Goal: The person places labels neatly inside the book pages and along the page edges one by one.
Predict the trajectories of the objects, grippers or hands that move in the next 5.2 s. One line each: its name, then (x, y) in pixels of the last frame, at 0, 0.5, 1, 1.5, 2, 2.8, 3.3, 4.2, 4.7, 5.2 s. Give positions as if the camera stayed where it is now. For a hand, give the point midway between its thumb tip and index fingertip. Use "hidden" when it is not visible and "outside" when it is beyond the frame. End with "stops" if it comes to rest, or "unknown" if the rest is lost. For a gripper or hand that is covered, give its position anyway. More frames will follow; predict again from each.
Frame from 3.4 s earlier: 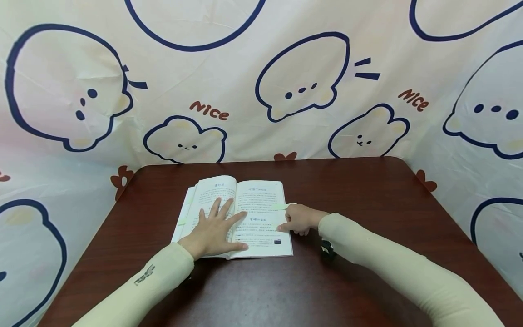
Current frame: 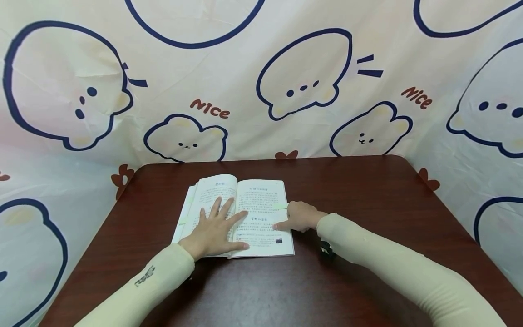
right hand: (275, 227) (274, 225) (275, 226) (275, 225) (276, 226) (280, 226) (283, 225) (285, 224) (287, 224) (275, 227)

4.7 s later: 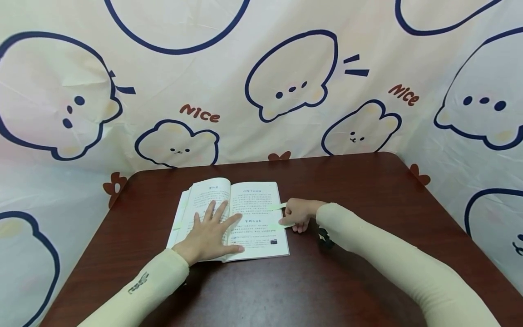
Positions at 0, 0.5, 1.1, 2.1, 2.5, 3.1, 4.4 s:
right hand: (280, 225) (269, 228) (273, 229) (279, 228) (280, 229) (283, 228) (287, 224)

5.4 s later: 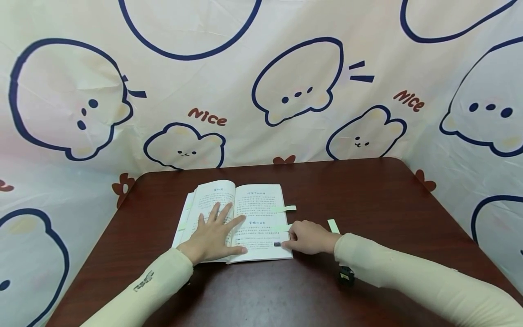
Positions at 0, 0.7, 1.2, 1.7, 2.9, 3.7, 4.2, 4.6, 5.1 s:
left hand: (240, 232) (238, 231) (226, 220) (210, 216) (177, 217) (175, 224) (187, 223) (194, 215) (207, 210)

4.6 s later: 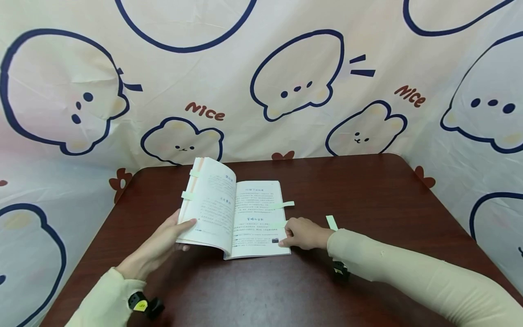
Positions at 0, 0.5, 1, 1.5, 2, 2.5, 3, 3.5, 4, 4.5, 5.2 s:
paperback book with blue illustrated cover: (234, 213) (239, 213) (247, 214) (253, 215) (256, 215) stops
left hand: (192, 212) (204, 206) (221, 205) (236, 209) (247, 213) (259, 219) (265, 225) (269, 229) (274, 231) (277, 231) (281, 234)
right hand: (281, 244) (281, 244) (282, 244) (282, 244) (283, 245) (283, 245) (283, 245) (283, 244) (283, 245) (284, 245) (294, 237)

